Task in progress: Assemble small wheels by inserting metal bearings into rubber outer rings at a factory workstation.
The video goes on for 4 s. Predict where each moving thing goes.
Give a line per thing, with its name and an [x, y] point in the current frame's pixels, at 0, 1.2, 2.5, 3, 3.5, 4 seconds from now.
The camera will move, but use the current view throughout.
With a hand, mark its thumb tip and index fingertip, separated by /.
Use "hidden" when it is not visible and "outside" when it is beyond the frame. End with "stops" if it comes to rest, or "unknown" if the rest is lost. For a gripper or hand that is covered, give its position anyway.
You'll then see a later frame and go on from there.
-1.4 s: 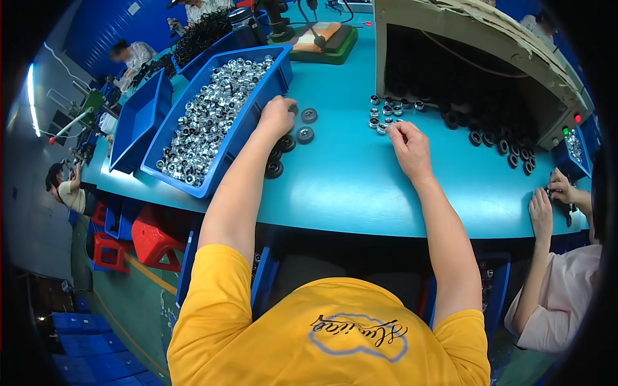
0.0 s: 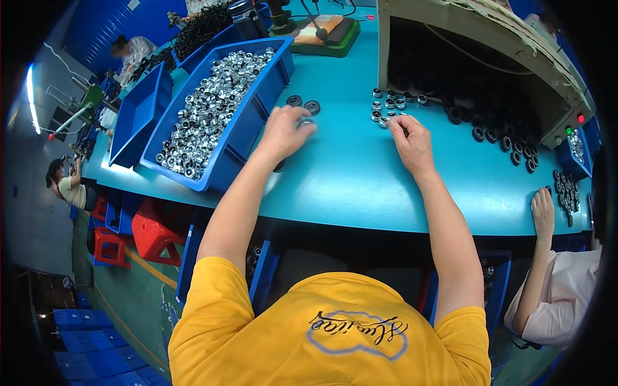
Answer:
black rubber ring: [454, 115] [454, 115] [454, 115] [446, 117] [373, 113] [377, 123]
left hand: [307, 129]/[306, 118] [270, 152]/[267, 142] [388, 162]/[388, 156] [401, 158]/[403, 153] [369, 117]/[372, 120] [365, 117]/[368, 130]
right hand: [390, 123]/[392, 126] [397, 121]/[399, 123] [476, 113]/[475, 109] [442, 120]/[448, 108] [388, 118]/[391, 110] [374, 137]/[380, 132]

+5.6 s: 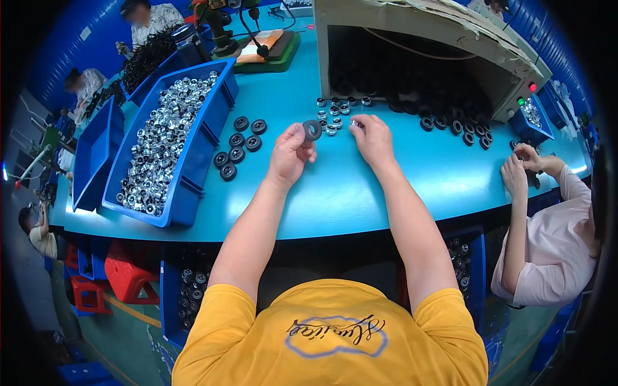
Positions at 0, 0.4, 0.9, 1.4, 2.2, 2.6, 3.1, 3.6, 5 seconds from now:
black rubber ring: [312, 129] [317, 129] [320, 131] [319, 131] [325, 133] [322, 136] [322, 134] [324, 134] [326, 139]
shiny metal bearing: [355, 124] [339, 125] [325, 131] [317, 134] [325, 137] stops
left hand: [298, 125]/[307, 134] [306, 127]/[313, 134] [313, 129]/[320, 133] [314, 130]/[320, 128] [325, 138]/[326, 128] [323, 141]/[324, 134] [323, 138]/[325, 127] [323, 136]/[325, 127] [332, 153]/[332, 127]
right hand: [349, 130]/[352, 117] [336, 131]/[339, 123] [326, 142]/[329, 133] [325, 136]/[327, 123] [330, 140]/[330, 130] [329, 140]/[331, 133] [329, 138]/[330, 129] stops

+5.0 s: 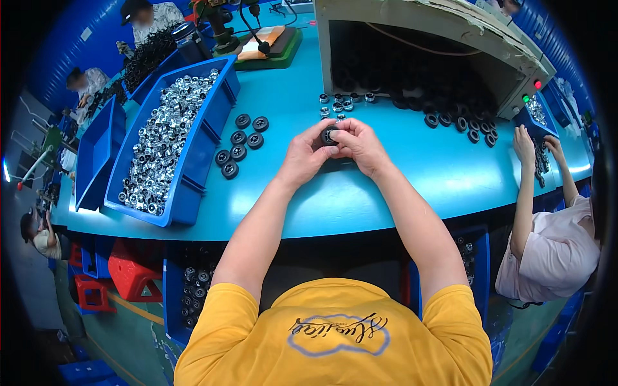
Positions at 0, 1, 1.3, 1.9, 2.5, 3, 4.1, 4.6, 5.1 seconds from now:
black rubber ring: [329, 136] [327, 133] [331, 138] [323, 135] [306, 140] hidden [258, 164] stops
black rubber ring: [432, 121] [432, 121] [432, 121] [432, 121] [432, 121] [436, 121] [341, 126] [343, 127] [345, 131]
shiny metal bearing: [331, 136] [327, 133] [331, 138] [318, 139] [306, 140] hidden [258, 163] stops
left hand: [335, 150]/[335, 123] [337, 148]/[333, 126] [336, 149]/[335, 125] [336, 144]/[326, 123] [315, 150]/[307, 130] [288, 158]/[284, 142] [336, 131]/[340, 133] [341, 137]/[341, 136] [340, 136]/[341, 138]
right hand: [333, 132]/[335, 130] [337, 130]/[330, 128] [337, 135]/[331, 129] [333, 137]/[326, 136] [373, 109]/[368, 105] [436, 120]/[436, 113] [341, 135]/[345, 137] stops

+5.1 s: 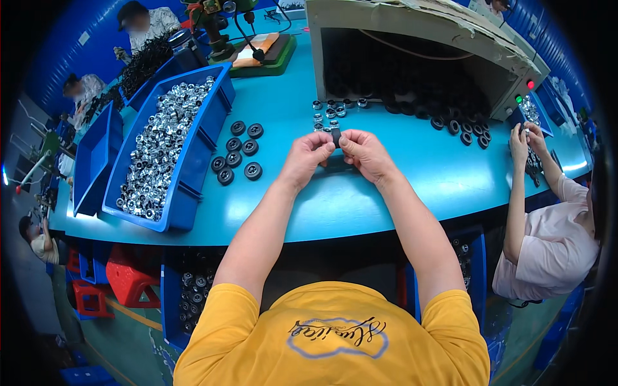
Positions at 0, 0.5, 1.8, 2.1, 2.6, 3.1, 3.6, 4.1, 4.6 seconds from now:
black rubber ring: [336, 137] [330, 136] [312, 130] [318, 131] [331, 141] [330, 140] [321, 134] [336, 135] [331, 138]
left hand: [331, 142]/[333, 143] [329, 141]/[329, 142] [300, 126]/[311, 129] [305, 125]/[319, 130] [326, 135]/[333, 142] [320, 133]/[332, 142] [310, 128]/[323, 134] [332, 143]/[334, 143] [331, 142]/[331, 143]
right hand: [336, 142]/[337, 146] [333, 143]/[334, 146] [341, 133]/[342, 123] [345, 129]/[341, 125] [338, 140]/[337, 135] [339, 142]/[334, 136] [336, 147]/[332, 137] [339, 144]/[341, 145] [335, 149]/[339, 147]

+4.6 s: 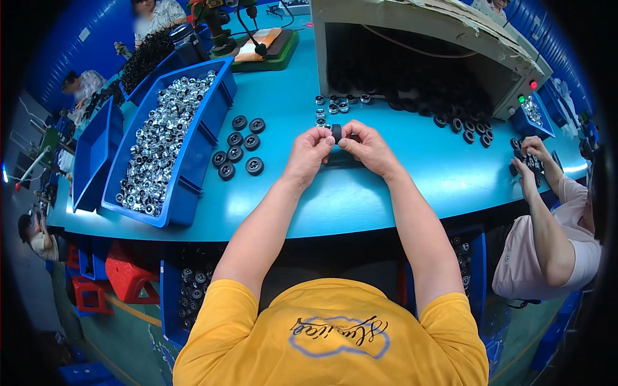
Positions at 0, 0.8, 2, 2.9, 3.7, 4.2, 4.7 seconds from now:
shiny metal bearing: hidden hidden [349, 127] [343, 133] [330, 136] [337, 136] [337, 137]
left hand: [335, 137]/[335, 139] [326, 130]/[329, 136] [324, 126]/[335, 134] [336, 131]/[339, 130] [331, 135]/[334, 130] [335, 135]/[339, 128] [334, 135]/[337, 124]
right hand: [339, 145]/[344, 143] [355, 152]/[350, 135] [350, 138]/[351, 123] [343, 140]/[344, 129] [337, 142]/[337, 133] [342, 138]/[343, 133] [342, 135]/[344, 134]

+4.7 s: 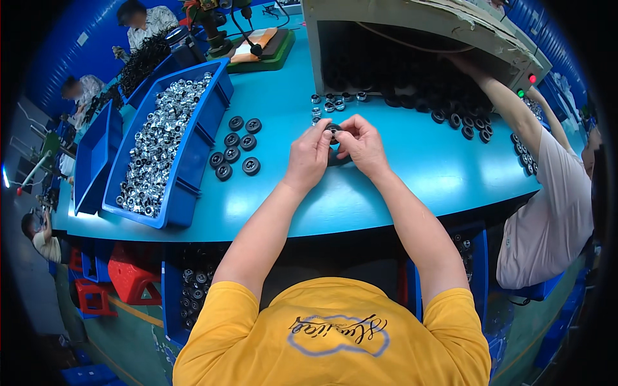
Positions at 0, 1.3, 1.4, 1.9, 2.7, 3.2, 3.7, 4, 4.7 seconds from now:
left hand: [329, 134]/[332, 122] [337, 143]/[339, 123] [338, 144]/[339, 123] [340, 148]/[337, 127] [341, 146]/[335, 121] [342, 144]/[337, 121] [337, 140]/[334, 122] [332, 134]/[332, 120] [336, 141]/[334, 124]
right hand: [337, 134]/[340, 132] [339, 130]/[338, 132] [341, 130]/[338, 131] [343, 131]/[335, 133] [340, 128]/[333, 122] [340, 132]/[334, 122] [336, 136]/[332, 127] [336, 130]/[331, 136] [339, 135]/[334, 135]

